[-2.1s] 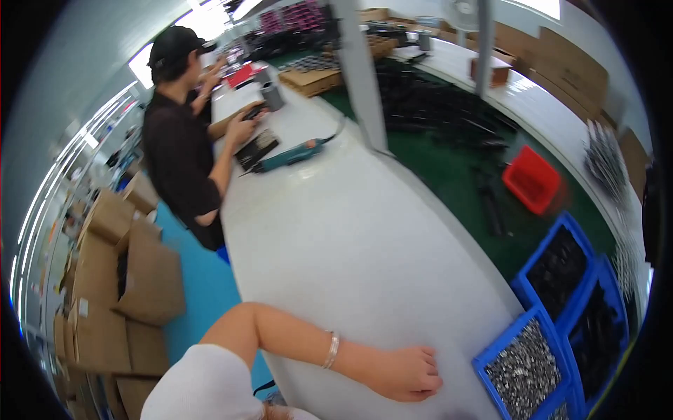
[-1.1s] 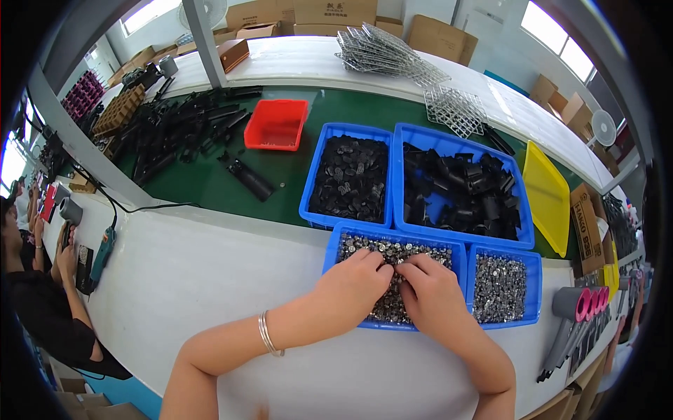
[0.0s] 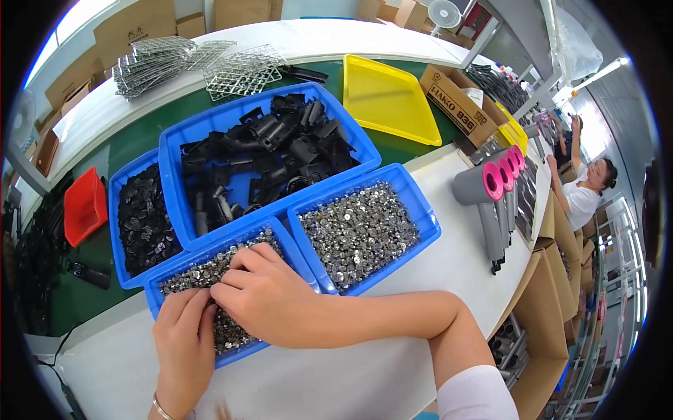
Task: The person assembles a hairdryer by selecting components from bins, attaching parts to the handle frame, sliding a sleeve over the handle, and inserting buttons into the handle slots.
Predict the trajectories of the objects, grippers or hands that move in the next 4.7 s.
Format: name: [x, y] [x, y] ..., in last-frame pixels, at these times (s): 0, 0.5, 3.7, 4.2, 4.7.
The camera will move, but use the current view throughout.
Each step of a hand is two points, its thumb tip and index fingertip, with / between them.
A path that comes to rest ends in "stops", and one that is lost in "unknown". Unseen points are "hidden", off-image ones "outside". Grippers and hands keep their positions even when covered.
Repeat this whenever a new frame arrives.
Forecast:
left hand: [206, 310]/[207, 296] [206, 311]/[210, 299] [247, 284]/[241, 280] [254, 282]/[248, 277] [243, 281]/[242, 277]
right hand: [234, 306]/[230, 299] [227, 299]/[216, 277] unknown

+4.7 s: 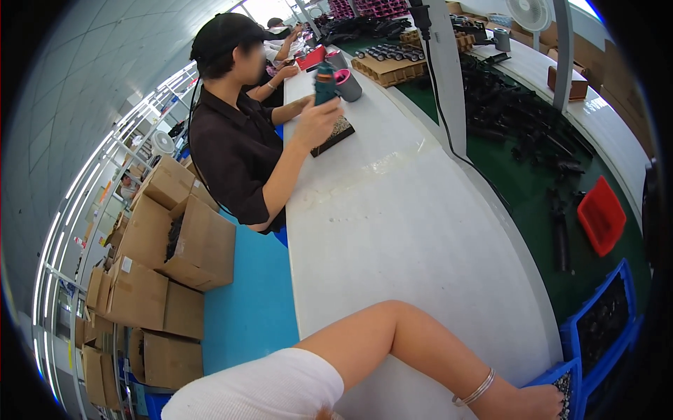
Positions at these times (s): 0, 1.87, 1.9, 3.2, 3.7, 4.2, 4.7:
left hand: outside/[544, 419] outside outside outside outside/[531, 417] outside/[537, 416] [534, 411]/[542, 411]
right hand: outside outside outside outside outside outside outside/[550, 417]

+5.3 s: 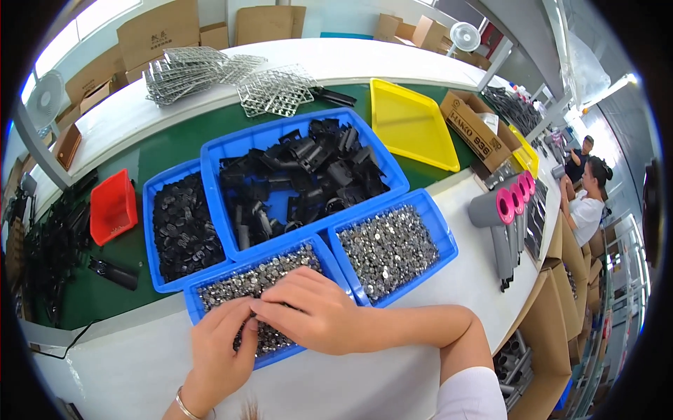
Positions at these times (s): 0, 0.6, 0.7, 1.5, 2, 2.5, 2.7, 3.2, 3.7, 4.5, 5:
small silver button: [253, 314] [258, 314] [259, 310] [283, 296] hidden hidden hidden hidden hidden hidden hidden
left hand: [252, 323]/[255, 308] [255, 323]/[257, 310] [257, 319]/[258, 307] [283, 317]/[279, 311] [296, 299]/[290, 296] [289, 299]/[286, 295] [294, 298]/[289, 296] [298, 293]/[294, 288] [290, 274]/[280, 264] [300, 291]/[287, 280] [298, 317]/[286, 304]
right hand: [270, 318]/[257, 304] [268, 315]/[261, 306] [269, 310]/[263, 303] [294, 299]/[285, 294] [309, 287]/[307, 271] [310, 284]/[302, 259] [299, 289]/[294, 272] [297, 277]/[284, 269] [268, 275]/[278, 252] [309, 274]/[316, 258] [292, 305]/[283, 293]

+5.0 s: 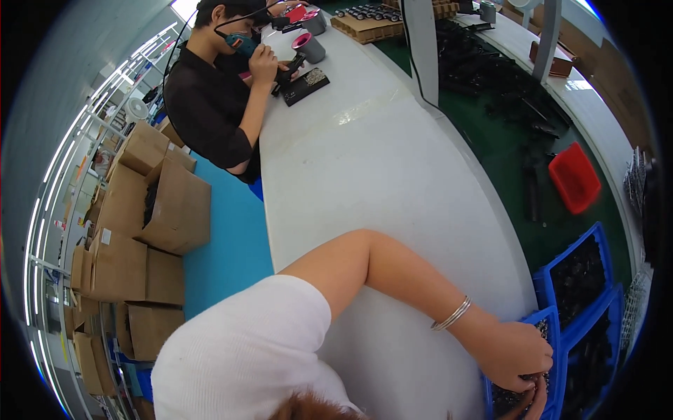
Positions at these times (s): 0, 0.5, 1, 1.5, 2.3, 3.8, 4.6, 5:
grey hairdryer with pink ring: [306, 51] [306, 51] [306, 51] [306, 51] [306, 51] [306, 51] [404, 183] outside
left hand: [521, 386]/[525, 371] [520, 383]/[524, 373] [496, 380]/[520, 364] [491, 373]/[503, 366] [513, 365]/[537, 367] [525, 374]/[530, 372] [323, 264]/[351, 229] outside/[389, 417]
right hand: [536, 385]/[543, 375] [514, 386]/[520, 385] [511, 383]/[533, 369] [506, 380]/[517, 378] [518, 385]/[544, 372] [531, 383]/[537, 376] outside outside

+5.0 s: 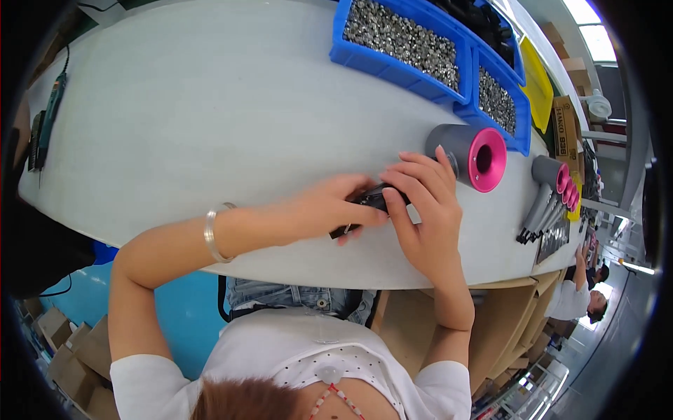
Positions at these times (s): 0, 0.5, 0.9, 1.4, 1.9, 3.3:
grey hairdryer with pink ring: [448, 163] [388, 154] [349, 153] [369, 157] [388, 158] [393, 130]
left hand: [382, 224]/[377, 202] [366, 203]/[362, 224] [363, 196]/[368, 218] [363, 197]/[364, 218] [369, 198]/[368, 207] [338, 187]/[338, 169]
right hand: [389, 193]/[391, 179] [379, 202]/[381, 197] [371, 215]/[380, 202] [371, 217]/[373, 202] [379, 215]/[383, 212] [499, 296]/[505, 297]

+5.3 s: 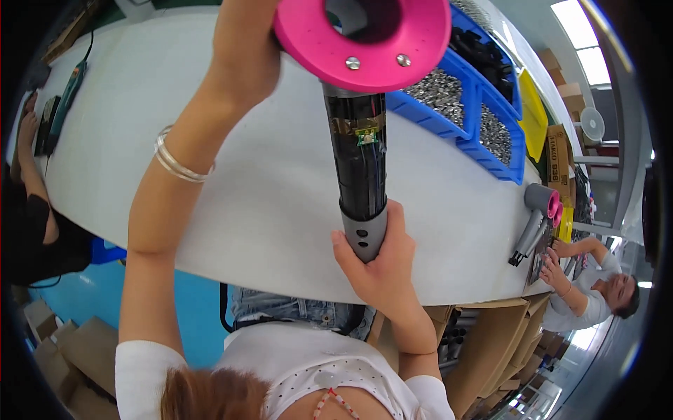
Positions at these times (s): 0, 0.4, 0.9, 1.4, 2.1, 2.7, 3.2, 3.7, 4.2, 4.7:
grey hairdryer with pink ring: [355, 92] [379, 140] [363, 124] [322, 115] [328, 103] [324, 99] [324, 96] [322, 98] [331, 95] hidden
grey handle sleeve: [365, 235] [371, 249] [357, 233] [313, 209] [304, 198] [298, 199] [300, 198] [301, 202] [308, 200] hidden
black plastic switch cover: hidden hidden hidden hidden hidden [326, 131] [327, 130] [319, 125] [325, 115] hidden
left hand: outside [382, 19]/[423, 33] [292, 40]/[365, 47] [318, 141]/[328, 126] [320, 130]/[325, 116] [301, 114]/[324, 119] [306, 116]/[326, 117] [314, 125]/[327, 120] [331, 121]/[339, 119] [351, 110]/[354, 120]
right hand: [335, 234]/[366, 200] [331, 263]/[338, 225] [322, 243]/[337, 207] [316, 220]/[335, 179] [469, 52]/[473, 50] [340, 136]/[344, 129] [330, 119]/[344, 132] [330, 121]/[344, 134] outside unknown

